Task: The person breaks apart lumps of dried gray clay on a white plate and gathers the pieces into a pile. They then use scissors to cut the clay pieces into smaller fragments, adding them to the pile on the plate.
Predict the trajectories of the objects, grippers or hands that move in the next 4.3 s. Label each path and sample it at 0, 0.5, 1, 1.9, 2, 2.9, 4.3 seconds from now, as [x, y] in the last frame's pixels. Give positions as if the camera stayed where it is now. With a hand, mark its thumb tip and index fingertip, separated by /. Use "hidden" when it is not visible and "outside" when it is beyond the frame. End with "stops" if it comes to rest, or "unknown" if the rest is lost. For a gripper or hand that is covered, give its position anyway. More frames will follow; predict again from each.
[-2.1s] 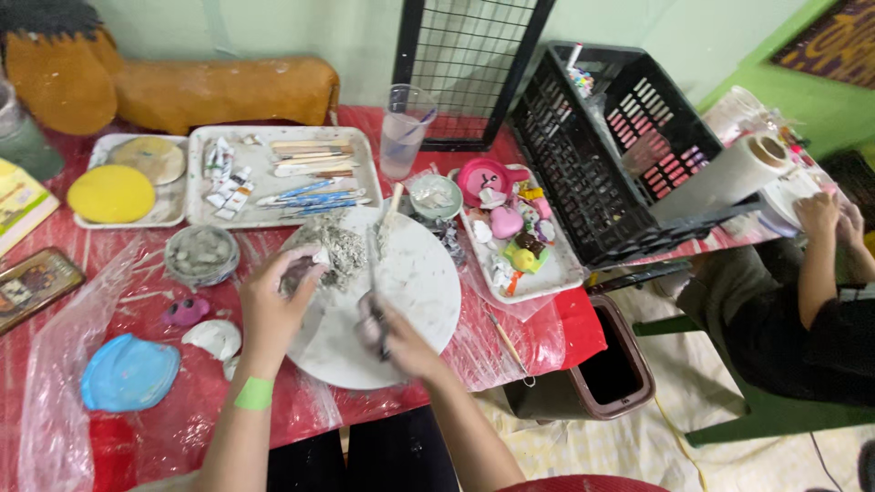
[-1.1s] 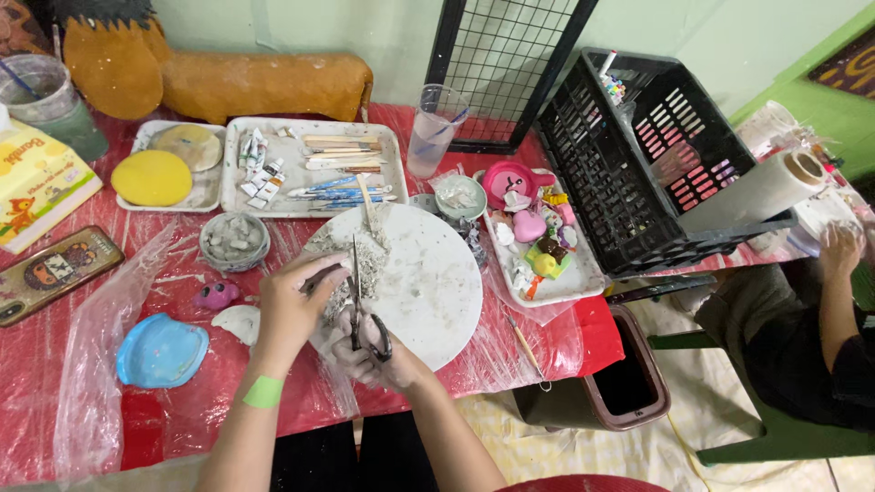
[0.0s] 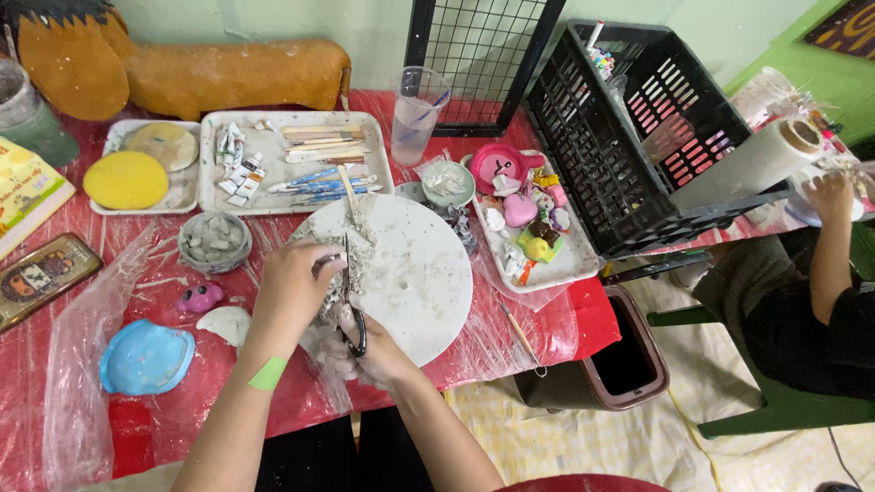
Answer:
right hand: [347, 309]/[336, 331] [364, 300]/[336, 326] [360, 306]/[333, 327] [344, 309]/[331, 341] [336, 312]/[326, 347] [334, 314]/[318, 345] [357, 306]/[336, 330]

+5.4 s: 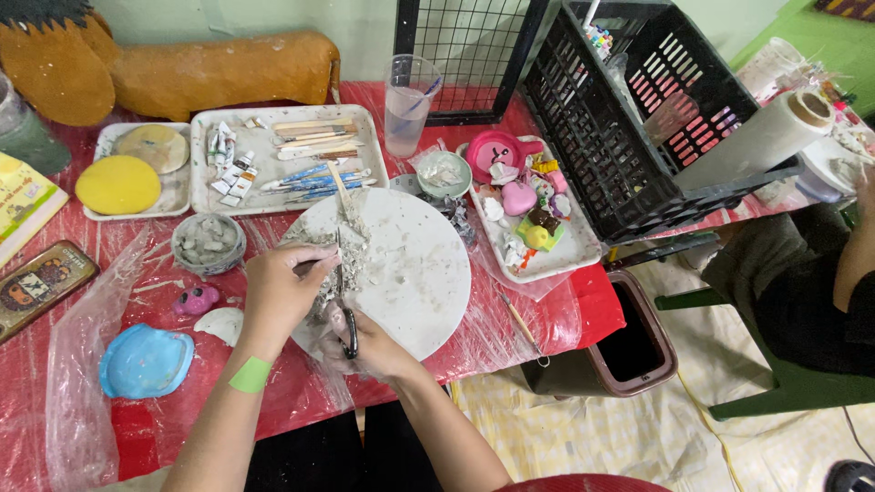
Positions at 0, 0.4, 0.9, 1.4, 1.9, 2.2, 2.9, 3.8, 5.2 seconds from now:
black-handled scissors: [343, 295] [347, 292] [345, 295] [343, 301] [342, 302] [344, 301] [344, 302] [343, 303] [405, 269]
small pale clay lump: [335, 254] [336, 256] [338, 254] [334, 258] [335, 261] [337, 262] [336, 264] [332, 265] [325, 344]
left hand: [334, 260]/[332, 249] [332, 261]/[330, 251] [335, 261]/[335, 248] [330, 266]/[330, 255] [337, 267]/[333, 255] [337, 267]/[333, 259] [335, 270]/[330, 261] [329, 267]/[330, 261] [345, 343]/[334, 331]
right hand: [334, 311]/[328, 331] [359, 298]/[337, 325] [336, 310]/[328, 330] [344, 307]/[323, 339] [338, 313]/[330, 347] [353, 308]/[330, 334] [346, 308]/[332, 337] [345, 319]/[329, 348] [412, 292]/[420, 265]

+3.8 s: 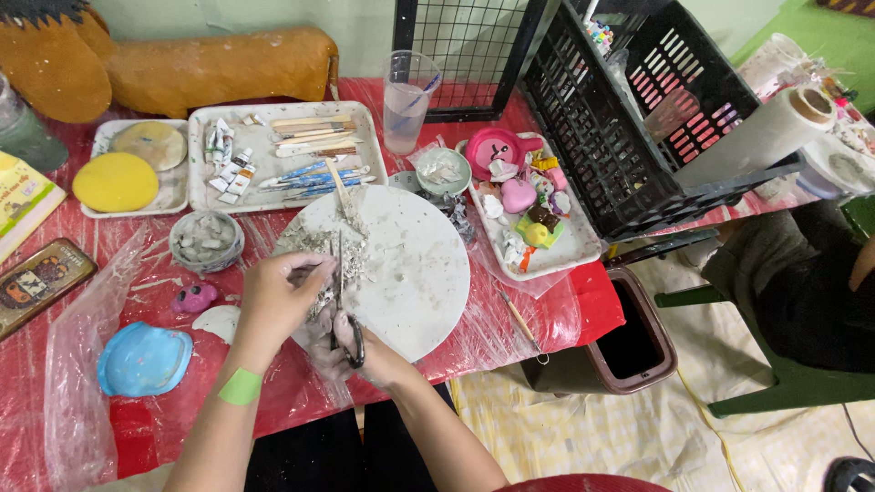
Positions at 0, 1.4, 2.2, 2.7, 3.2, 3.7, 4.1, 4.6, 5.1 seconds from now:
black-handled scissors: [342, 301] [405, 267] [424, 261] [440, 257] [428, 259] [425, 261] [426, 258] [375, 293] [344, 297]
small pale clay lump: [331, 262] [324, 341] [352, 331] [369, 324] [369, 324] [369, 324] [369, 324] hidden hidden
pile of gray clay crumbs: [336, 256] [336, 256] [336, 256] [337, 235] stops
left hand: [328, 265]/[329, 259] [344, 341]/[333, 328] [334, 305]/[332, 290] [366, 271]/[357, 266] [345, 290]/[349, 268] [354, 267]/[354, 256] [363, 263]/[354, 256] [320, 262]/[325, 235] [330, 266]/[327, 257]
right hand: [344, 316]/[328, 346] [411, 290]/[419, 263] [407, 287]/[427, 268] [433, 283]/[455, 251] [422, 284]/[439, 261] [420, 290]/[435, 266] [423, 286]/[436, 263] [367, 318]/[348, 315] [332, 323]/[325, 323]

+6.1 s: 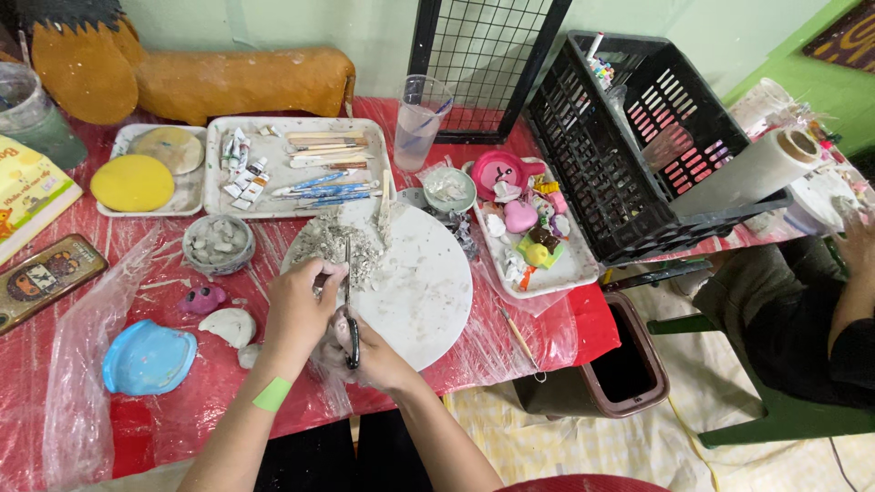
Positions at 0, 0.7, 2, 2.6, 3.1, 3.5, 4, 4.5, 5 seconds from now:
black-handled scissors: [349, 303] [346, 302] [347, 301] [413, 289] [467, 280] [463, 285] stops
left hand: [339, 274]/[338, 271] [339, 271]/[334, 272] [335, 268]/[335, 264] [326, 273]/[332, 258] [358, 296]/[365, 287] [375, 283]/[381, 283] [377, 259]/[379, 261] [379, 240]/[381, 243] [380, 246]/[381, 239]
right hand: [342, 322]/[333, 341] [342, 320]/[330, 335] [358, 313]/[333, 332] [410, 303]/[391, 303] [453, 281]/[448, 287] [443, 291]/[437, 296] stops

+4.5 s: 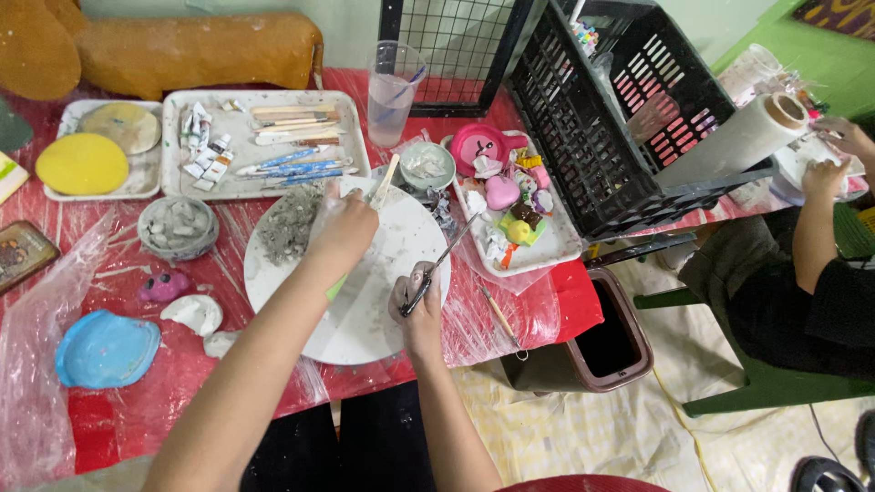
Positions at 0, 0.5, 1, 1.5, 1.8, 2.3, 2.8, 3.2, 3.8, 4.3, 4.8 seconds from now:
left hand: [360, 222]/[361, 225] [360, 227]/[361, 220] [378, 201]/[379, 204] [377, 205]/[381, 205] [384, 201]/[388, 203] [336, 252]/[344, 248] [344, 272]/[348, 263] [344, 281]/[351, 278] [311, 257]/[320, 248] [324, 278]/[331, 278] [334, 255]/[339, 253]

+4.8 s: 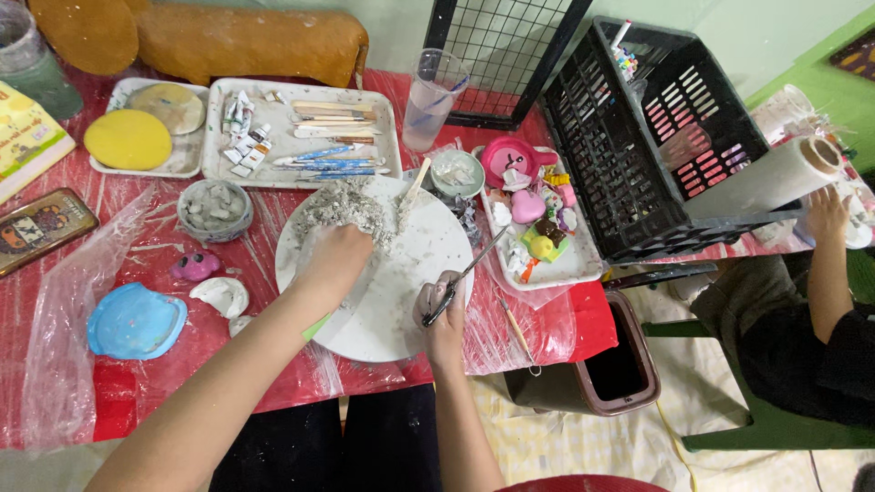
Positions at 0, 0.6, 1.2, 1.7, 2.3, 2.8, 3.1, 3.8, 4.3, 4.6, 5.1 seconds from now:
black-handled scissors: [461, 277] [462, 276] [459, 279] [461, 275] [462, 274] [465, 267] [462, 272] [474, 265] [353, 306] [338, 283] [344, 266]
small gray clay piece: hidden hidden hidden hidden hidden hidden hidden [355, 263] [342, 259] [334, 246] [341, 235]
left hand: [353, 251]/[358, 251] [354, 264]/[356, 266] [343, 280]/[347, 282] [345, 276]/[341, 273] [345, 238]/[357, 219] [341, 236]/[341, 232] [351, 271]/[351, 253] [351, 277]/[350, 265] [344, 265]/[348, 262] [337, 251]/[335, 255] [343, 240]/[331, 245]
right hand: [435, 284]/[438, 288] [436, 284]/[438, 288] [435, 287]/[436, 288] [434, 284]/[435, 289] [434, 285]/[436, 288] [437, 276]/[439, 279] [434, 283]/[437, 285] [447, 280]/[444, 277] [335, 323]/[335, 293] [318, 303]/[318, 285] [347, 280]/[331, 312]

